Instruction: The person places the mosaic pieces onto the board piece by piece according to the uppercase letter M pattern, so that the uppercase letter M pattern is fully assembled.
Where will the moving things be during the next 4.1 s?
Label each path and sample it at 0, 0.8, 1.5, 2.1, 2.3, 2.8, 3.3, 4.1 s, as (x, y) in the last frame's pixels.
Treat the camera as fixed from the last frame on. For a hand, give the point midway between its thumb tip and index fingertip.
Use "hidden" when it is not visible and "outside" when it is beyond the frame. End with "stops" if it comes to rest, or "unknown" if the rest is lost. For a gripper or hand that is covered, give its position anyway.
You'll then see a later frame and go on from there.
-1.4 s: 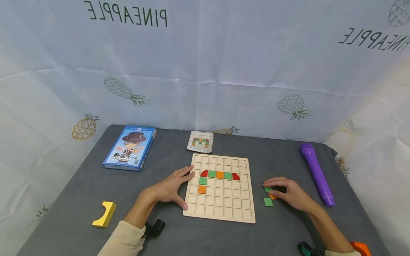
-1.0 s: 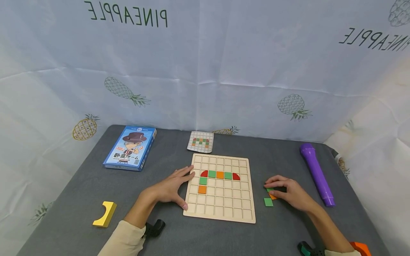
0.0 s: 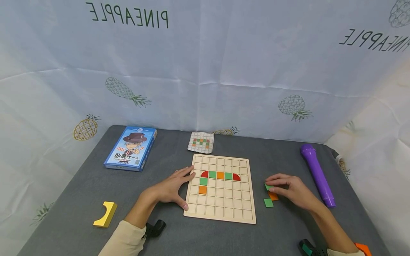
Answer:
green square mosaic tile: (269, 187) (258, 186) (245, 185) (233, 184) (229, 184) (223, 183) (222, 183) (219, 183)
right hand: (269, 189) (260, 191) (247, 189) (233, 187) (229, 188) (222, 187) (221, 187) (219, 188)

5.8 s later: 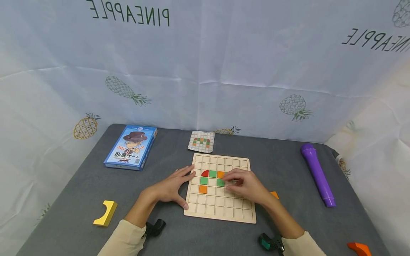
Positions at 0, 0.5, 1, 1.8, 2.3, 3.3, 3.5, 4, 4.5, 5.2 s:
green square mosaic tile: (269, 203) (269, 203) (269, 203) (269, 203) (269, 202) (270, 195) (269, 190) (260, 187) (249, 187) (241, 186)
right hand: (224, 187) (243, 186) (262, 188) (269, 204) (269, 206) (270, 200) (270, 195) (262, 192) (251, 192) (241, 189)

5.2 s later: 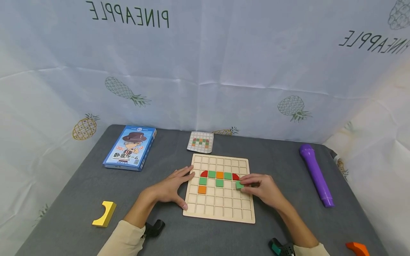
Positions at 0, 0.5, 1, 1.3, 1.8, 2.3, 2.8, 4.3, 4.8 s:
right hand: (241, 189) (238, 189) (237, 190) (237, 190) (237, 190) (237, 191) (237, 191) (262, 191) (272, 196)

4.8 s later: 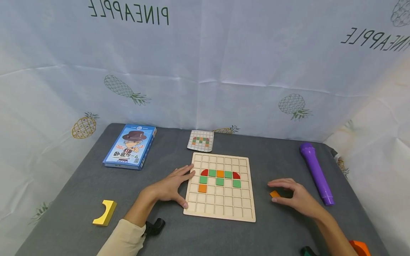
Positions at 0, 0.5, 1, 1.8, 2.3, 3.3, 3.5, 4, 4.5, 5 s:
orange square mosaic tile: (274, 195) (274, 195) (275, 196) (274, 197) (268, 189) (244, 190) (241, 192) (238, 192) stops
right hand: (272, 195) (274, 197) (274, 199) (273, 200) (266, 192) (246, 195) (243, 196) (239, 198) stops

